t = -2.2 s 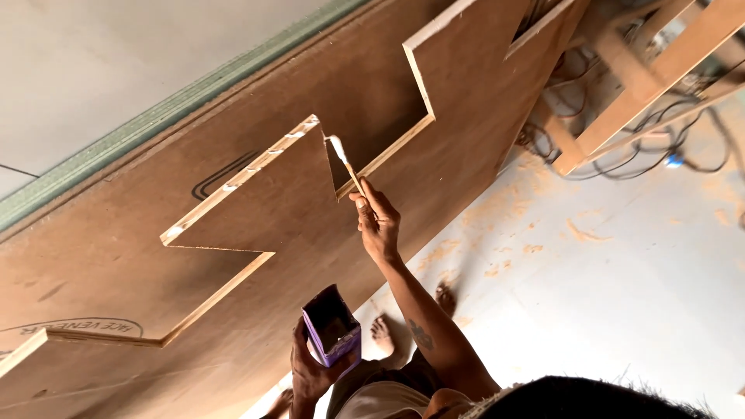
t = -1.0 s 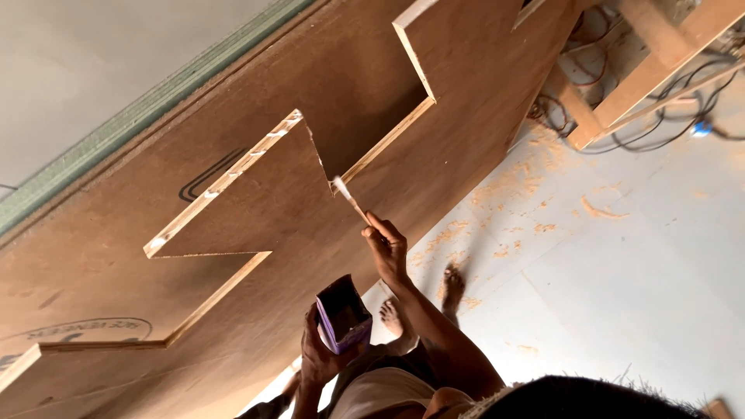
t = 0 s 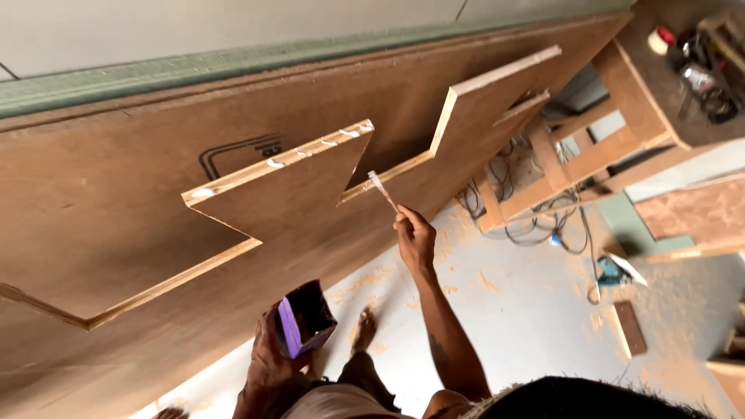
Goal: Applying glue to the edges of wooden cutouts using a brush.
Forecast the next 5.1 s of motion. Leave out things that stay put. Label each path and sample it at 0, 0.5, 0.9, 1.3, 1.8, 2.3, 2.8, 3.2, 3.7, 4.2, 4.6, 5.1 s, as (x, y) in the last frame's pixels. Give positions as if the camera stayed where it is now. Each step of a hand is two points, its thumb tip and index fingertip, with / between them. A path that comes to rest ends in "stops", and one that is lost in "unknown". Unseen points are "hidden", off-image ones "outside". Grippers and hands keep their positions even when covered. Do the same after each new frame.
purple glue container: (305, 320) (292, 325) (301, 336) (304, 336) (301, 347) (294, 348) (293, 349) (288, 352) (285, 323) (273, 323) (265, 322) (261, 321)
wooden glue brush: (388, 197) (345, 225) (362, 195) (318, 231) (311, 228) (318, 209) (309, 191) (337, 141) (303, 164) (366, 134) (414, 119) (413, 118)
left hand: (313, 350)/(275, 300) (311, 354)/(270, 309) (324, 364)/(274, 322) (335, 353)/(273, 329) (333, 359)/(264, 345) (327, 358)/(257, 349) (324, 361)/(258, 349) (321, 364)/(256, 351) (310, 343)/(254, 320) (286, 351)/(237, 307) (278, 351)/(233, 303) (274, 349)/(226, 304)
right hand: (399, 213)/(399, 203) (353, 233)/(346, 228) (370, 224)/(361, 212) (329, 263)/(328, 243) (326, 252)/(309, 237) (334, 236)/(319, 216) (325, 216)/(308, 207) (353, 179)/(341, 157) (336, 193)/(327, 162) (397, 162)/(391, 138) (429, 147)/(426, 126) (431, 144)/(429, 124)

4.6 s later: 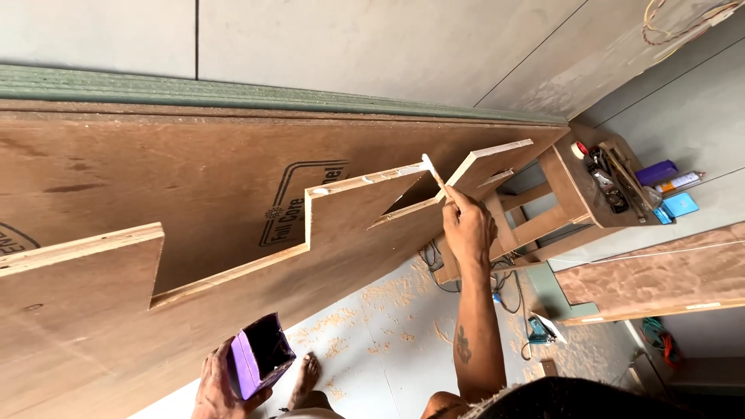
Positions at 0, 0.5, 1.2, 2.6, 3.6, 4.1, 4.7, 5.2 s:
purple glue container: (261, 356) (254, 356) (258, 357) (249, 378) (239, 386) stops
wooden glue brush: (439, 180) (439, 179) (319, 223) (418, 200) (437, 190) (411, 216) (406, 220) (402, 233)
left hand: (271, 389)/(230, 334) (264, 388)/(220, 336) (268, 391)/(225, 336) (262, 412)/(212, 367) outside/(199, 379) stops
right hand: (450, 203)/(447, 187) (453, 201)/(450, 186) (357, 246)/(348, 225) (429, 225)/(428, 208) (453, 215)/(447, 192) (428, 240)/(425, 221) (421, 246)/(417, 229) (415, 257)/(411, 239)

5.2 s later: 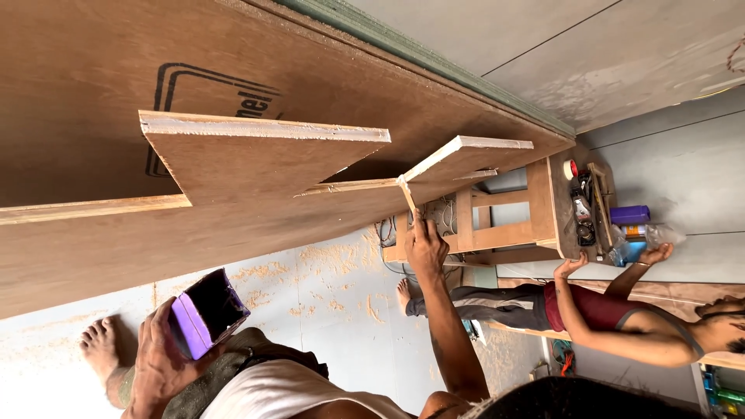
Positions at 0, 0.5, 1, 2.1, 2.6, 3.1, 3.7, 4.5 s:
purple glue container: (208, 314) (209, 311) (215, 309) (231, 307) (268, 302) (284, 303) (293, 297) (298, 279)
wooden glue brush: (410, 200) (429, 189) (467, 161) (402, 203) (355, 253) (325, 302) (334, 287) (343, 271)
left hand: (222, 348)/(167, 301) (223, 345)/(170, 294) (227, 344)/(178, 292) (248, 342)/(195, 293) (279, 327)/(234, 282) (292, 336)/(257, 280) (285, 324)/(279, 269) (298, 308)/(266, 259)
right hand: (415, 227)/(417, 209) (430, 216)/(434, 199) (466, 196)/(474, 178) (409, 225)/(408, 212) (376, 270)/(377, 256) (343, 310)/(332, 304) (331, 308)/(324, 302) (384, 268)/(380, 262)

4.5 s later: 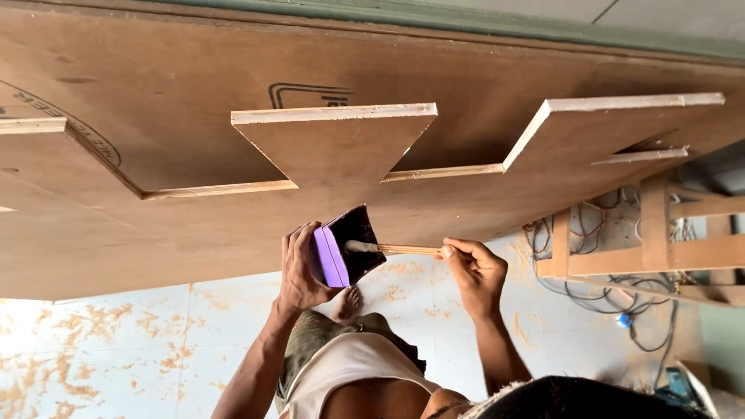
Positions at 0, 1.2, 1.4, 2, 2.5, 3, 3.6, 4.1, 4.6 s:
purple glue container: (346, 248) (322, 244) (325, 248) (331, 255) (329, 257) (325, 254) (323, 253) (319, 252) (316, 254)
wooden glue brush: (396, 248) (435, 205) (445, 206) (488, 203) (521, 205) (503, 203) (479, 206) (459, 207) (466, 201)
left hand: (347, 276)/(312, 222) (342, 275)/(295, 229) (342, 278)/(298, 233) (345, 286)/(305, 238) (341, 291)/(305, 241) (338, 288)/(302, 236) (335, 287)/(300, 234) (329, 289)/(299, 234) (318, 287)/(299, 237)
right hand: (442, 252)/(441, 246) (465, 227)/(468, 218) (477, 231)/(479, 222) (520, 234)/(523, 225) (537, 241)/(542, 232) (514, 243)/(520, 226) (478, 240)/(483, 227) (468, 242)/(475, 230) (475, 235)/(483, 216)

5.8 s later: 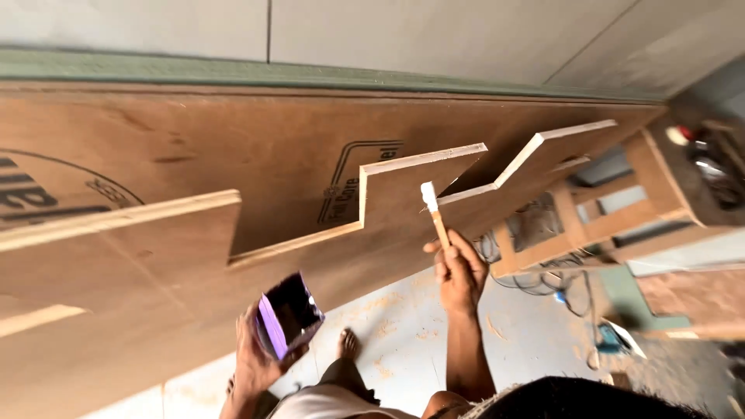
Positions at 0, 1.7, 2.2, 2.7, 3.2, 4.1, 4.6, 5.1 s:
purple glue container: (289, 315) hidden hidden (279, 330) (278, 333) (276, 339) stops
wooden glue brush: (438, 219) (470, 170) (477, 161) (488, 159) (402, 183) (423, 211) (424, 168) (422, 181)
right hand: (451, 248)/(445, 226) (478, 207)/(480, 183) (487, 194)/(489, 174) (507, 181)/(503, 169) (434, 207)/(430, 189) (438, 237)/(431, 220) (440, 204)/(439, 187) (439, 219)/(436, 195)

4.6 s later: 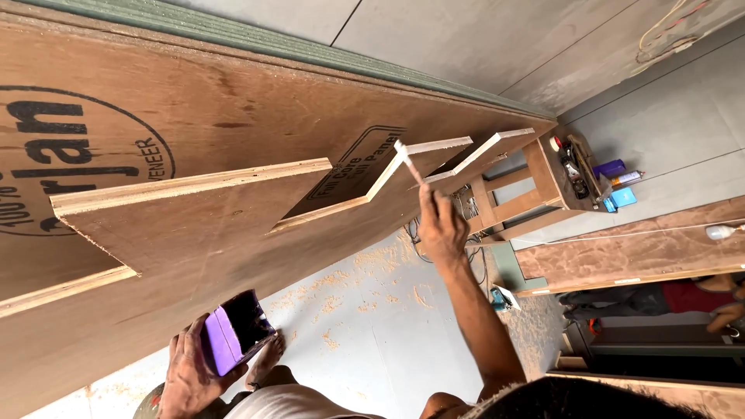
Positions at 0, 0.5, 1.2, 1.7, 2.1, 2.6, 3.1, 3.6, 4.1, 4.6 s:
wooden glue brush: (412, 168) (409, 179) (413, 173) (391, 213) (386, 205) (386, 211) (401, 194) (385, 211) (385, 214) (381, 219)
right hand: (422, 201)/(425, 186) (420, 214)/(424, 193) (422, 211)/(425, 189) (404, 245)/(404, 222) (397, 235)/(395, 218) (398, 243)/(394, 223) (412, 231)/(411, 210) (396, 244)/(397, 221) (395, 243)/(393, 224) (393, 246)/(389, 225)

